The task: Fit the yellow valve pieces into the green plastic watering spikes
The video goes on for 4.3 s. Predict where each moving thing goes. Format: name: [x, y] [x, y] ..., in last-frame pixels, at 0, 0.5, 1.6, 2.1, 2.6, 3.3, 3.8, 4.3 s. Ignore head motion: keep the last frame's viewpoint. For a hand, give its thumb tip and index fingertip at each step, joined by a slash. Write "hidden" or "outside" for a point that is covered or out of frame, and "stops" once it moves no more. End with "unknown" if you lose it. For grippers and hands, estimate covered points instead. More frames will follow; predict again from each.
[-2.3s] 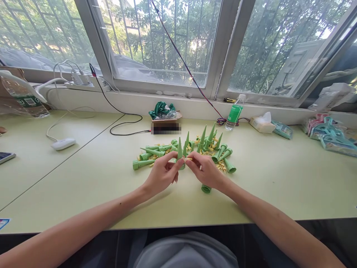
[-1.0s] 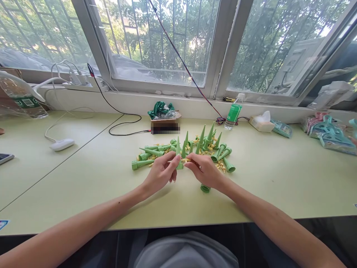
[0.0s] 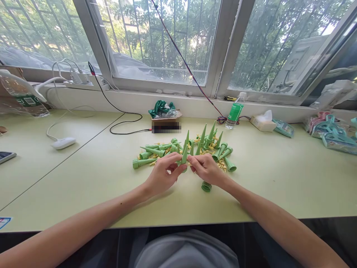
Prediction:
left hand: [187, 165]/[184, 169] [185, 161]/[182, 165] [186, 162]/[178, 166] [185, 161]/[182, 165] [185, 162]/[183, 166] [186, 167]/[183, 169] [183, 158]/[179, 167] [185, 162]/[177, 169]
right hand: [188, 156]/[196, 173] [187, 158]/[187, 155] [187, 161]/[187, 167] [189, 160]/[193, 168] [189, 159]/[194, 167] [187, 158]/[195, 170] [185, 165]/[194, 169] [188, 160]/[196, 171]

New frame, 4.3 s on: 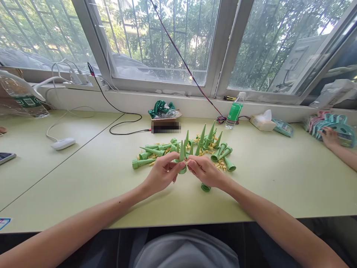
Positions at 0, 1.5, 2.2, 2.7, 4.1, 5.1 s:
right hand: [187, 160]/[195, 171] [186, 158]/[197, 173] [185, 162]/[185, 160] [186, 161]/[186, 164] [186, 160]/[186, 163] [187, 160]/[196, 170]

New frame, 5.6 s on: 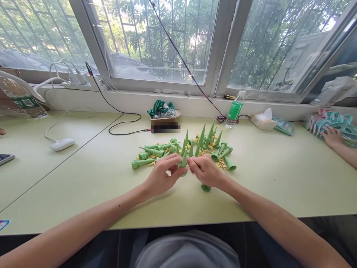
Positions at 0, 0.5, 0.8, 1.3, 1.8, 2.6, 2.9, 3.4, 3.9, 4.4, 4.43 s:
green plastic watering spike: [184, 159] [178, 152] [179, 154] [182, 156] [181, 155] [180, 152] [182, 155] stops
left hand: [187, 168]/[181, 172] [183, 157]/[177, 166] [184, 161]/[176, 169] [184, 163]/[175, 169] [184, 161]/[175, 167] [183, 158]/[180, 164] [185, 162]/[179, 167] [186, 160]/[181, 167] [185, 161]/[182, 168] [185, 161]/[179, 170] [185, 161]/[179, 170]
right hand: [187, 159]/[196, 173] [185, 161]/[184, 158] [186, 162]/[187, 165] [187, 162]/[193, 170] [186, 157]/[193, 169] [186, 160]/[193, 168] [188, 159]/[195, 170] [187, 158]/[194, 170] [186, 164]/[197, 170] stops

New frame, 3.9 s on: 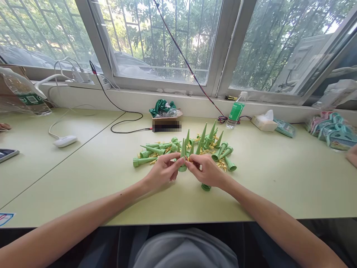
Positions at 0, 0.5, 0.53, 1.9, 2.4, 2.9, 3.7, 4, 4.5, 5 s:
left hand: [185, 161]/[182, 167] [186, 160]/[179, 169] [186, 160]/[180, 169] [185, 162]/[177, 170] [183, 155]/[182, 158] [187, 167]/[183, 169] [185, 164]/[183, 160] [185, 165]/[182, 160] [185, 165]/[180, 165] [185, 165]/[180, 165]
right hand: [186, 164]/[197, 170] [186, 166]/[198, 171] [186, 166]/[197, 171] [186, 164]/[198, 171] [194, 148]/[194, 161] [207, 142]/[205, 147] [214, 153]/[208, 154] [211, 153]/[208, 154] stops

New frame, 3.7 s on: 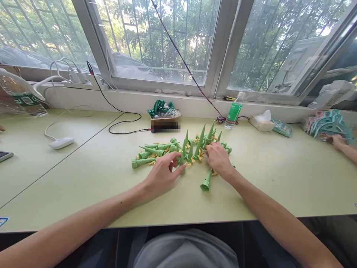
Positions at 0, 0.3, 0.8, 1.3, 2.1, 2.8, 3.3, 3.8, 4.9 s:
small yellow valve piece: hidden hidden hidden hidden [203, 147] [197, 147] [190, 154] stops
left hand: [184, 165]/[181, 161] [184, 165]/[181, 161] [184, 166]/[179, 166] [184, 166]/[179, 166] [184, 166]/[179, 166] [183, 166]/[178, 168] [182, 167]/[176, 170] [183, 160]/[179, 163] [185, 160]/[182, 162]
right hand: [212, 153]/[206, 155] [210, 153]/[207, 155] [209, 154]/[207, 156] [208, 154]/[206, 155] [205, 147]/[205, 150] [199, 147]/[199, 153] [191, 157]/[191, 161] [193, 153]/[192, 157] [194, 151]/[191, 154]

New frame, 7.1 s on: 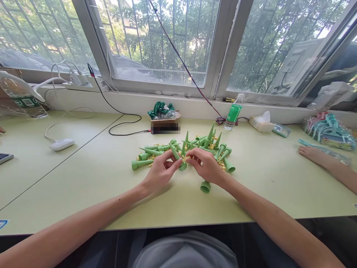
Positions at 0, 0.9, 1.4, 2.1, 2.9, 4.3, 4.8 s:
right hand: [187, 159]/[186, 159] [186, 160]/[186, 161] [185, 158]/[197, 168] [186, 160]/[190, 165] [185, 159]/[191, 167] [186, 159]/[193, 167] [187, 161]/[188, 164]

